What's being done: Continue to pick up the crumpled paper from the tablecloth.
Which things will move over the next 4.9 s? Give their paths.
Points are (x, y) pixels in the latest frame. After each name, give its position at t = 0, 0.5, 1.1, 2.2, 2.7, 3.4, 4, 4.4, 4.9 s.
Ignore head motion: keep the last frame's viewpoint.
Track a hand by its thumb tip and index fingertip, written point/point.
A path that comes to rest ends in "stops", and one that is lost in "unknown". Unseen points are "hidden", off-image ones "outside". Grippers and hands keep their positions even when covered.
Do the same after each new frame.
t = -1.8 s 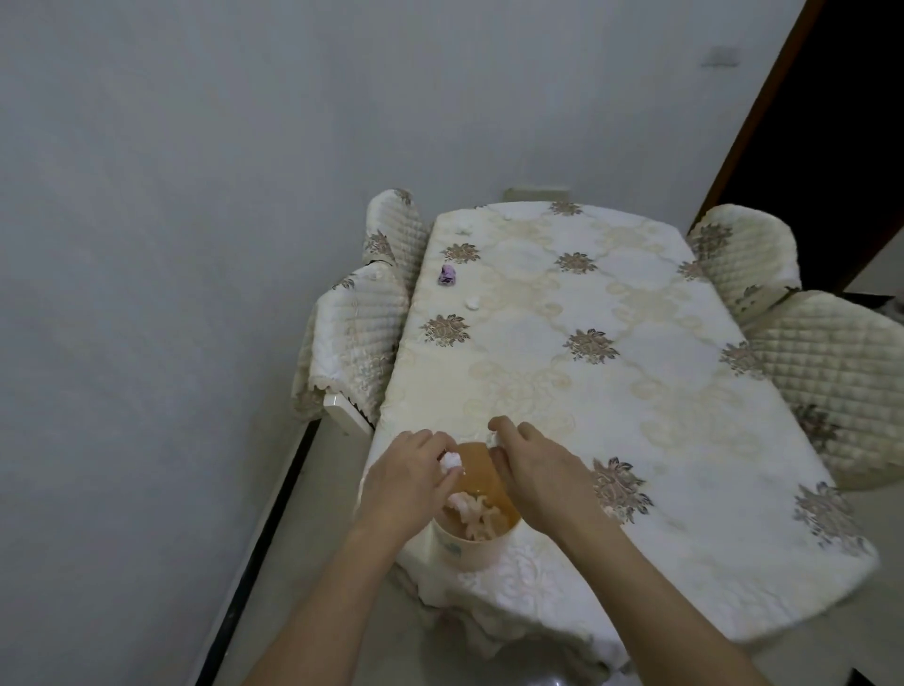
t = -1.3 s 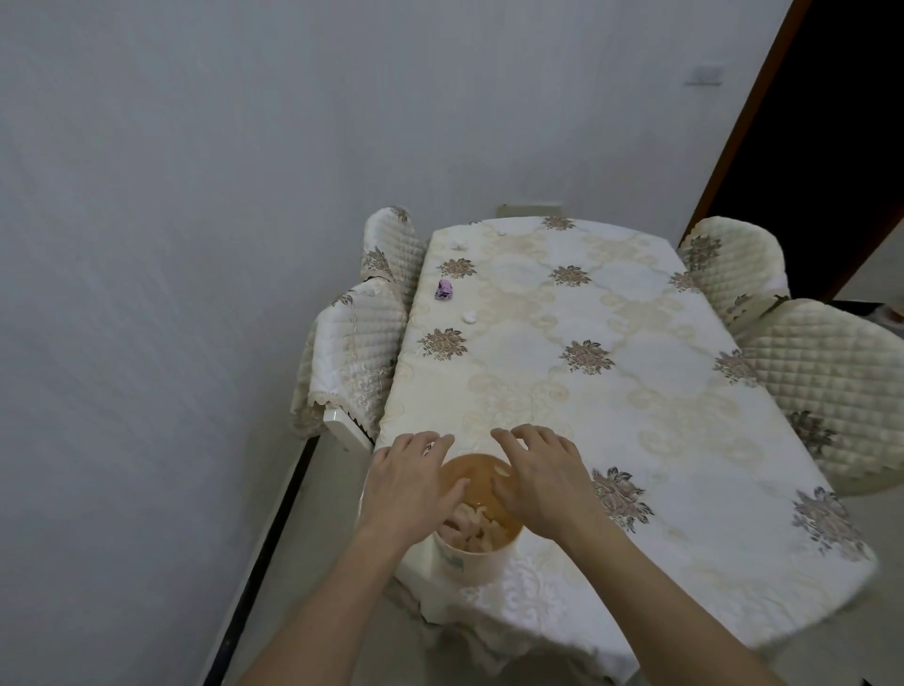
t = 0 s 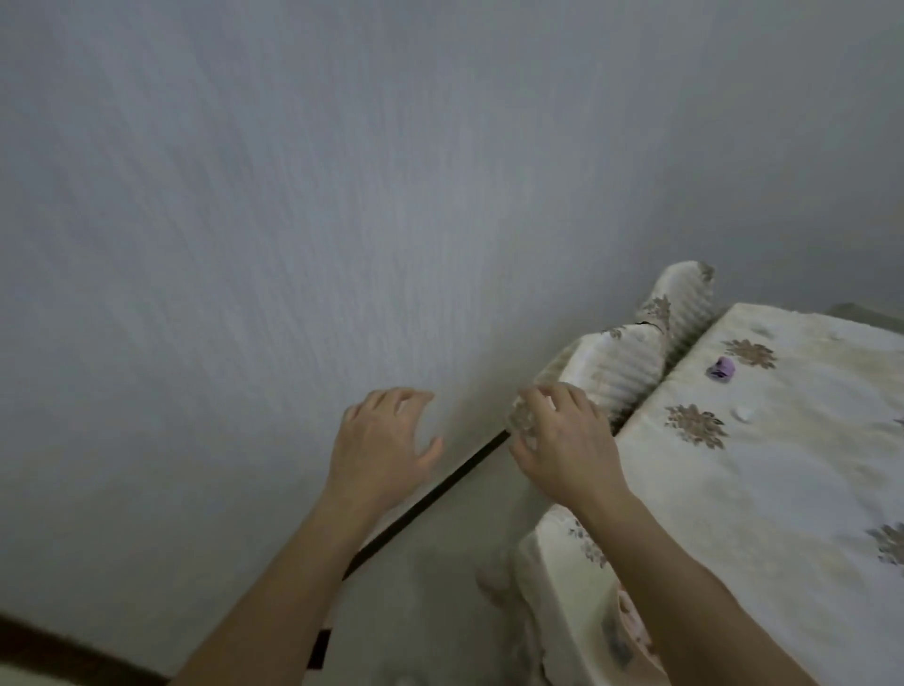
crumpled purple paper: (720, 369) (720, 369) (720, 369) (720, 369) (720, 369) (720, 369) (723, 374) (745, 364) (821, 302)
small crumpled white paper: (743, 413) (743, 413) (743, 413) (743, 413) (743, 413) (743, 413) (746, 413) (758, 403) (825, 342)
left hand: (441, 437)/(427, 396) (417, 334)/(412, 309) (474, 283)/(476, 267) (660, 255)/(670, 251) (735, 293)/(756, 295) (713, 353)/(736, 359) (723, 372)/(731, 374) (747, 361)/(738, 362) (822, 301)/(806, 305)
right hand: (519, 434)/(526, 401) (459, 337)/(470, 315) (502, 301)/(515, 287) (667, 279)/(681, 276) (732, 321)/(755, 324) (716, 394)/(736, 411) (742, 401)/(751, 411) (757, 392)/(751, 396) (820, 331)/(813, 336)

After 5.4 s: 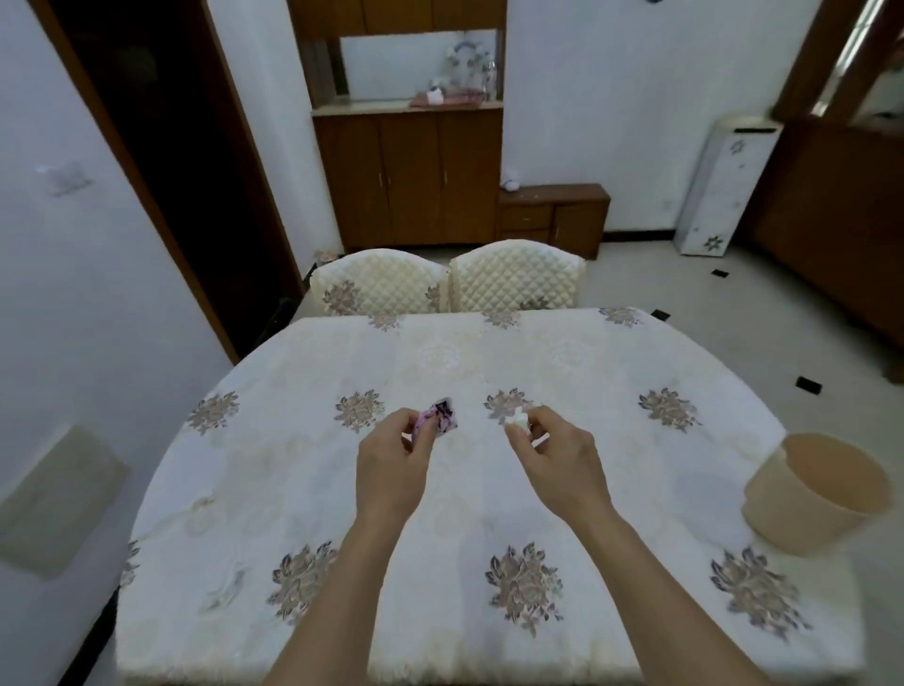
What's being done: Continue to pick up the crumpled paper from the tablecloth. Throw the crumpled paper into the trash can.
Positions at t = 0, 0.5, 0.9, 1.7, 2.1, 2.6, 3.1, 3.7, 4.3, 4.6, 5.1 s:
crumpled purple paper: (438, 417) (657, 505) (867, 612) outside outside outside (898, 305) (881, 355) outside outside outside
small crumpled white paper: (517, 419) (797, 586) outside outside outside outside outside (814, 342) (856, 416) (842, 434) hidden
left hand: (428, 418)/(427, 445) (642, 499)/(630, 527) (853, 604)/(826, 628) outside outside outside (888, 306)/(891, 322) (857, 368)/(871, 386) outside (891, 464)/(870, 475) (897, 452)/(864, 460)
right hand: (513, 426)/(524, 444) (788, 594)/(798, 626) outside outside outside outside outside (838, 337)/(843, 341) (886, 405)/(860, 409) (875, 427)/(844, 428) (867, 421)/(827, 418)

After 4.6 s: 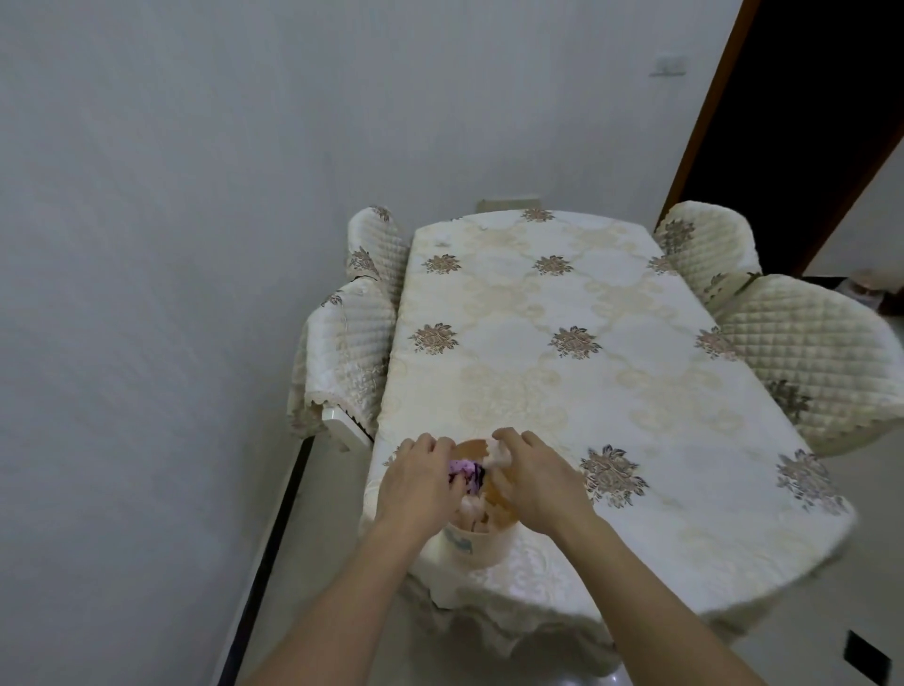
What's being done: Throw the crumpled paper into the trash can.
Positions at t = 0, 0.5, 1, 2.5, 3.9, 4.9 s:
crumpled purple paper: (468, 474) (455, 514) (455, 514) hidden hidden hidden
left hand: (460, 470)/(452, 452) (466, 467)/(457, 430) (400, 417)/(386, 383) (140, 314)/(137, 296) (311, 191)/(312, 183) (392, 148)/(396, 144)
right hand: (494, 460)/(495, 439) (503, 462)/(505, 426) (462, 407)/(462, 365) (196, 315)/(205, 293) (335, 206)/(344, 199) (407, 168)/(417, 164)

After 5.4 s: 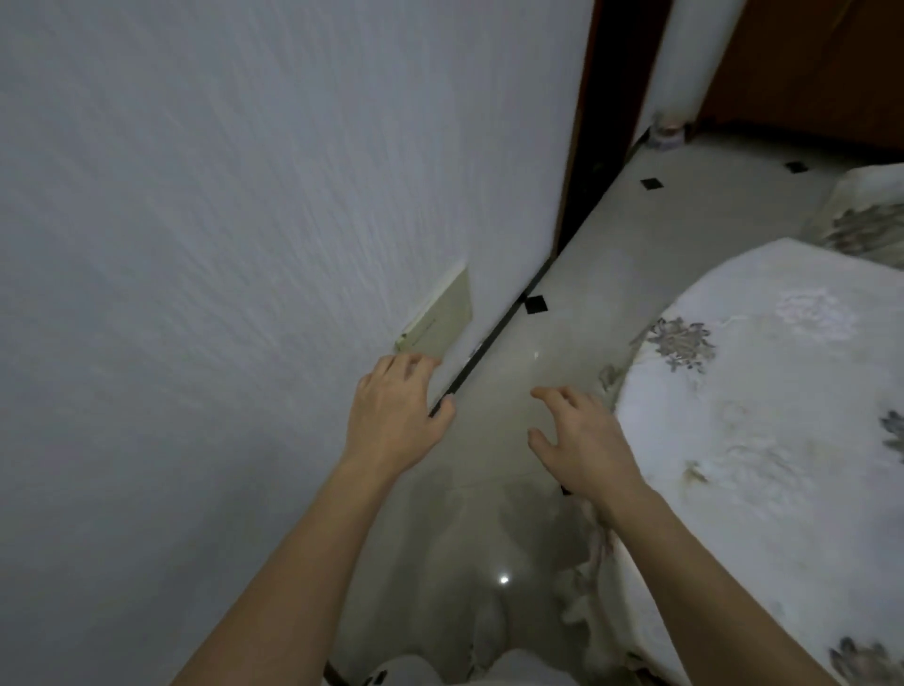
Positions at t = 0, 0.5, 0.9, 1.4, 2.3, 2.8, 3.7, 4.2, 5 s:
tiny crumpled white paper: (698, 471) (698, 471) (698, 471) (698, 471) (730, 478) outside outside outside hidden
larger crumpled white paper: (767, 632) (767, 632) (767, 632) (767, 632) (822, 649) outside outside outside hidden
left hand: (447, 398)/(433, 368) (641, 362)/(643, 333) (725, 414)/(748, 397) (718, 471)/(739, 454) (737, 481)/(730, 480) outside outside outside unknown
right hand: (532, 430)/(536, 392) (731, 442)/(760, 416) (857, 598)/outside (774, 642)/(855, 634) (800, 633)/(792, 665) outside outside outside unknown

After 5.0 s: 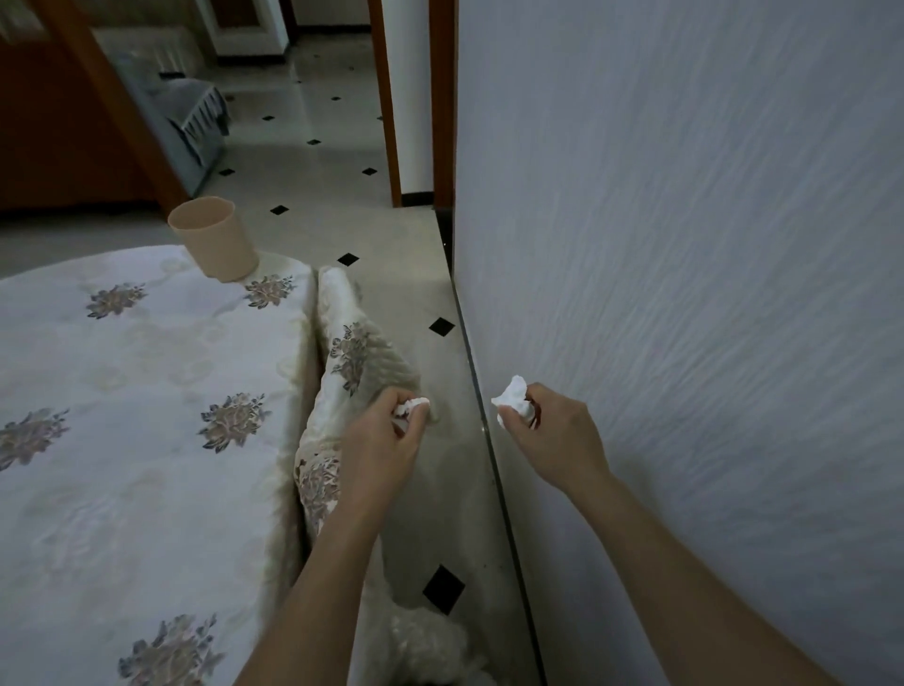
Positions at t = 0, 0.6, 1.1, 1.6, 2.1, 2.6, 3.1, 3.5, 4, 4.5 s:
tiny crumpled white paper: (411, 407) (402, 261) (379, 184) (355, 147) (309, 115) (239, 99) (144, 108) (121, 147) (205, 174) (208, 196)
larger crumpled white paper: (513, 399) (474, 261) (445, 193) (399, 153) (349, 111) (271, 91) (168, 105) (100, 141) (159, 177) (180, 201)
left hand: (422, 406)/(420, 416) (410, 258)/(407, 264) (385, 181)/(384, 187) (360, 147)/(360, 150) (312, 115)/(313, 119) (242, 98)/(243, 102) (147, 107)/(151, 111) (118, 144)/(122, 148) (201, 170)/(205, 174) (197, 187)/(196, 202)
right hand: (504, 408)/(520, 422) (466, 266)/(478, 282) (441, 199)/(452, 209) (396, 158)/(401, 165) (348, 116)/(356, 123) (272, 98)/(282, 99) (170, 107)/(184, 110) (109, 141)/(120, 138) (166, 174)/(158, 166) (187, 188)/(170, 199)

